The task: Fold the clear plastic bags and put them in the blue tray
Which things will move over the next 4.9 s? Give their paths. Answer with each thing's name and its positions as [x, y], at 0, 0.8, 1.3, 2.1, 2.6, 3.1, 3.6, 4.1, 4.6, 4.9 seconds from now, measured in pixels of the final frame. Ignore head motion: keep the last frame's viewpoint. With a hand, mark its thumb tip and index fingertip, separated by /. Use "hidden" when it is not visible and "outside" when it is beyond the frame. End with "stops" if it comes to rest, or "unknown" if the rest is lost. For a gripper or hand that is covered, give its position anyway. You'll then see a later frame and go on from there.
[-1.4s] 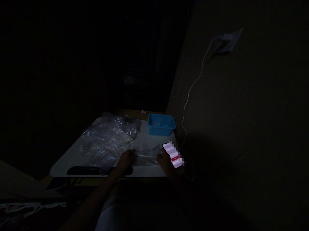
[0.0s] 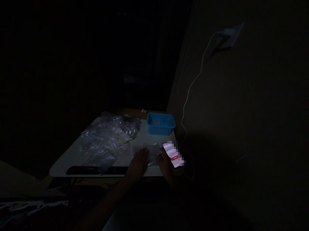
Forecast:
left hand: [146, 160]/[148, 151] [145, 161]/[143, 151] [145, 161]/[143, 151] [145, 161]/[142, 151] [145, 161]/[142, 151] [137, 159]/[135, 150] [145, 158]/[147, 150] [141, 157]/[141, 148] stops

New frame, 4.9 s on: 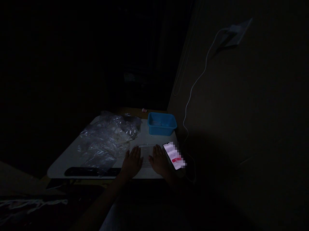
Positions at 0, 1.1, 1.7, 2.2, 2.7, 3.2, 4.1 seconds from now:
left hand: [142, 157]/[141, 149] [147, 157]/[146, 148] [141, 154]/[140, 146] [140, 154]/[140, 146] [140, 154]/[140, 146] [146, 156]/[150, 148] [138, 154]/[138, 146]
right hand: [149, 156]/[153, 147] [150, 156]/[154, 147] [153, 152]/[153, 145] [145, 156]/[147, 147] [150, 154]/[154, 146] [151, 154]/[154, 146] [153, 152]/[155, 144]

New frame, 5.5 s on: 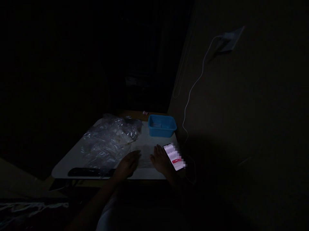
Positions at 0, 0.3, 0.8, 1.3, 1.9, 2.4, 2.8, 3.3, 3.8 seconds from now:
left hand: [137, 161]/[142, 154] [135, 168]/[144, 161] [136, 162]/[142, 156] [135, 165]/[141, 159] [127, 167]/[136, 160] [144, 164]/[149, 160] [148, 165]/[151, 163] [140, 146]/[141, 149] [140, 153]/[141, 154]

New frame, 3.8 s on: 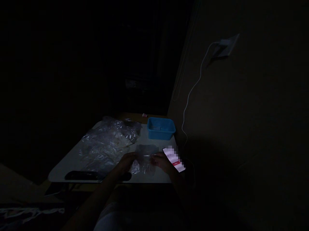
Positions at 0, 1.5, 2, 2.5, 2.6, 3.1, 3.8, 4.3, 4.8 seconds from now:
left hand: [139, 156]/[140, 157] [136, 158]/[137, 158] [134, 156]/[135, 156] [135, 155]/[136, 149] [137, 156]/[139, 149] [141, 161]/[142, 152] [139, 163]/[143, 153] [140, 161]/[142, 152] [141, 161]/[142, 152]

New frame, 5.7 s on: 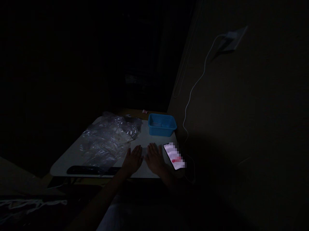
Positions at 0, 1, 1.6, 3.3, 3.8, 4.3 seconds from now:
left hand: [141, 157]/[143, 149] [141, 158]/[143, 149] [142, 156]/[143, 148] [142, 157]/[143, 146] [137, 150]/[139, 152] [145, 148]/[145, 153]

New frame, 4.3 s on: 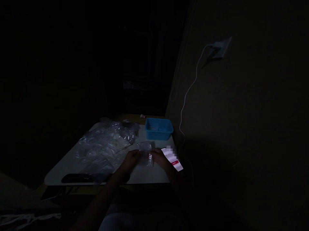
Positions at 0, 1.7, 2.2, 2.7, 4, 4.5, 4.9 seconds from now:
left hand: [143, 152]/[142, 157] [138, 155]/[141, 153] [142, 157]/[144, 149] [143, 162]/[144, 152] [142, 158]/[143, 149] [151, 160]/[151, 153] [151, 160]/[151, 153]
right hand: [149, 151]/[148, 153] [150, 156]/[149, 151] [155, 157]/[153, 149] [144, 161]/[147, 151] [143, 164]/[148, 151] stops

